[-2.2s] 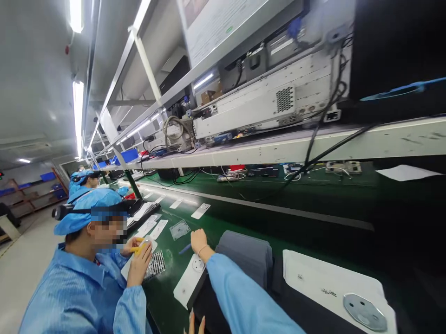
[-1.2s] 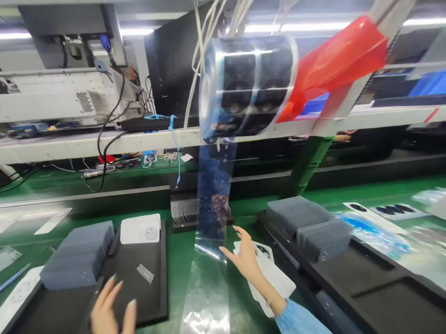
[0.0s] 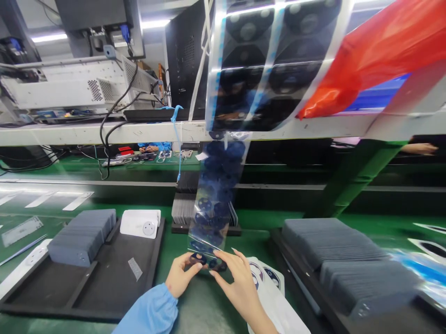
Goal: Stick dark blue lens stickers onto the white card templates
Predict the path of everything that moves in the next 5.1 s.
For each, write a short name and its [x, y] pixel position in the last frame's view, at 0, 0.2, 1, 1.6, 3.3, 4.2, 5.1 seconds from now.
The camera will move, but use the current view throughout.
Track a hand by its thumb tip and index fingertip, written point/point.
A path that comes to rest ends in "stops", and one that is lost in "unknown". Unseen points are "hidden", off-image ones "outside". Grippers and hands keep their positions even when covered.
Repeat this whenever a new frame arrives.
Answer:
white card template: [140, 223] [140, 223] [142, 227] [141, 225] hidden [117, 286] [213, 290]
stack of white card templates: [140, 225] [140, 225] [140, 225] [141, 227] hidden [117, 291] [114, 286]
dark blue lens sticker: [215, 264] [211, 261] [219, 271] [225, 261] [224, 263] [221, 265] [217, 265]
left hand: [203, 262]/[203, 259] [203, 259]/[201, 259] [143, 239]/[146, 218] [138, 236]/[142, 219] unknown
right hand: [217, 267]/[215, 255] [220, 265]/[215, 261] [217, 275]/[228, 277] [223, 264]/[231, 264] [223, 261]/[225, 257] [221, 262]/[222, 261] [219, 262]/[224, 262]

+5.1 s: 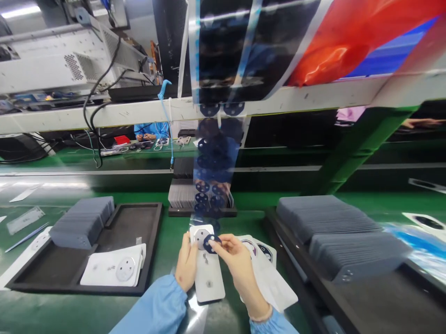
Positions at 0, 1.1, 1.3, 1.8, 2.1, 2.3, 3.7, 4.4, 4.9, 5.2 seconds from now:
white card template: [207, 265] [211, 273] [211, 271] [208, 270] [213, 276] [215, 277] [258, 273] stops
white card template: [110, 269] [110, 269] [110, 269] [110, 269] [110, 269] [110, 269] [111, 268] [164, 295] [173, 299] [179, 282]
dark blue lens sticker: [211, 243] [211, 248] [211, 248] [210, 249] [211, 250] [212, 250] [248, 251] stops
dark blue lens sticker: hidden hidden hidden hidden hidden hidden hidden [191, 240] [199, 245] [203, 254]
clear film strip of lens stickers: [213, 186] [213, 186] [213, 186] [213, 186] [213, 186] [213, 186] [213, 186] [208, 198] [211, 194] [213, 184]
left hand: [199, 238]/[200, 235] [201, 247]/[205, 240] [201, 248]/[205, 240] [201, 250]/[202, 247] [208, 252]/[204, 249] [214, 253]/[203, 247] [139, 249]/[132, 247] [186, 240]/[182, 234] [199, 253]/[196, 245] [182, 232]/[180, 233]
right hand: [211, 240]/[217, 240] [207, 244]/[223, 243] [207, 244]/[222, 243] [206, 247]/[221, 236] [208, 243]/[212, 243] [214, 238]/[215, 249] [206, 240]/[214, 223] [212, 243]/[215, 228] [205, 248]/[198, 240] [201, 253]/[199, 258]

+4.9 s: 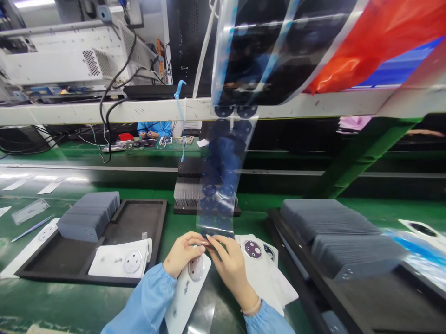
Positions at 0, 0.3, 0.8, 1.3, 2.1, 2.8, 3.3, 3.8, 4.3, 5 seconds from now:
white card template: [187, 289] [189, 274] [199, 269] [206, 274] [212, 265] [215, 261] [214, 262] stops
dark blue lens sticker: [208, 241] [210, 250] [213, 245] [222, 242] [215, 248] [211, 247] stops
clear film strip of lens stickers: [220, 193] [220, 183] stops
left hand: [208, 248]/[204, 242] [190, 229]/[187, 229] [196, 232]/[191, 235] [207, 244]/[202, 232] [206, 240]/[207, 240] [210, 244]/[214, 239] stops
right hand: [213, 245]/[207, 237] [208, 250]/[206, 254] [211, 241]/[215, 246] [219, 240]/[228, 238] [216, 241]/[222, 242] stops

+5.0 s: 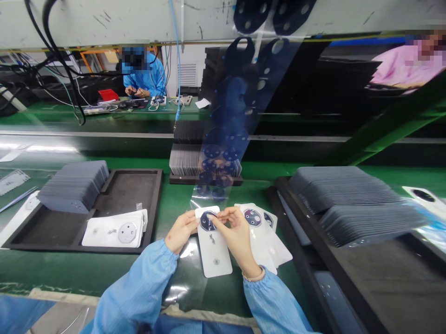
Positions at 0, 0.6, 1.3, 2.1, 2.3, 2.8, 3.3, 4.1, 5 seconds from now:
white card template: [214, 242] [214, 244] [209, 242] [211, 243] [211, 243] [211, 242] [211, 242] [212, 243] [257, 235]
dark blue lens sticker: [209, 221] [208, 221] [207, 221] [207, 222] [207, 222] [207, 221] [209, 221] [209, 222] [252, 211]
left hand: [209, 218]/[212, 213] [208, 218]/[209, 215] [204, 215]/[205, 214] [205, 216]/[206, 214] [205, 217]/[206, 214] [205, 216]/[205, 214] [207, 220]/[206, 213] [213, 226]/[206, 216] [146, 244]/[153, 215]
right hand: [211, 215]/[222, 216] [211, 216]/[223, 220] [211, 216]/[223, 216] [210, 216]/[222, 216] [209, 217]/[222, 216] [210, 217]/[221, 216] [210, 217]/[216, 216] [215, 213]/[215, 221] [259, 208]/[269, 200]

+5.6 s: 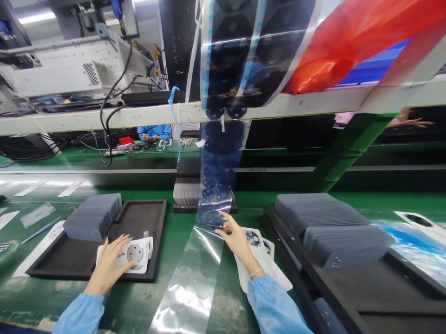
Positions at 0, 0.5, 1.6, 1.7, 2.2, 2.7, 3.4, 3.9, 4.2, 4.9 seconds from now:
white card template: [123, 256] [151, 253] [185, 231] [188, 235] [213, 252] stops
dark blue lens sticker: [217, 221] [217, 224] [216, 237] [220, 233] [212, 232] stops
clear film strip of lens stickers: [216, 195] [213, 194] [214, 182] stops
left hand: [134, 259]/[132, 241] [152, 232]/[153, 237] [179, 217]/[181, 220] [183, 218]/[185, 224] [204, 232]/[208, 232] [206, 234]/[211, 232] stops
right hand: [217, 229]/[218, 213] [219, 232]/[216, 216] [220, 234]/[224, 235] [223, 231]/[226, 229] [213, 230]/[220, 231] stops

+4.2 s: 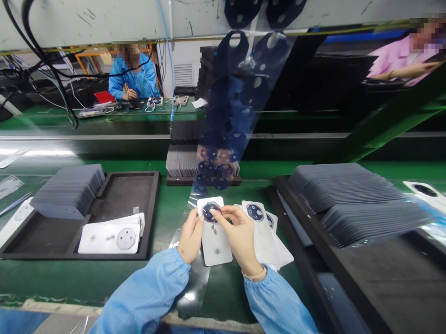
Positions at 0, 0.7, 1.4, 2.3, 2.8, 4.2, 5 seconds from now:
white card template: [215, 232] [215, 232] [215, 234] [212, 231] [213, 235] [265, 241] [265, 241]
white card template: [109, 238] [109, 238] [109, 238] [109, 238] [109, 238] [106, 240] [192, 221]
dark blue lens sticker: [212, 212] [212, 212] [211, 214] [209, 214] [211, 214] hidden [262, 219]
clear film strip of lens stickers: [222, 148] [222, 148] [222, 148] [222, 148] [222, 148] [222, 148] [230, 162]
left hand: [206, 214]/[209, 210] [207, 214]/[210, 210] [207, 214]/[210, 213] [214, 218]/[205, 214] [211, 213]/[211, 214] [121, 234]/[114, 221] [200, 195]/[198, 202]
right hand: [212, 211]/[219, 210] [212, 210]/[218, 211] [212, 211]/[217, 211] [207, 215]/[218, 200] [213, 216]/[214, 209] [231, 211]/[233, 197] [215, 207]/[214, 192]

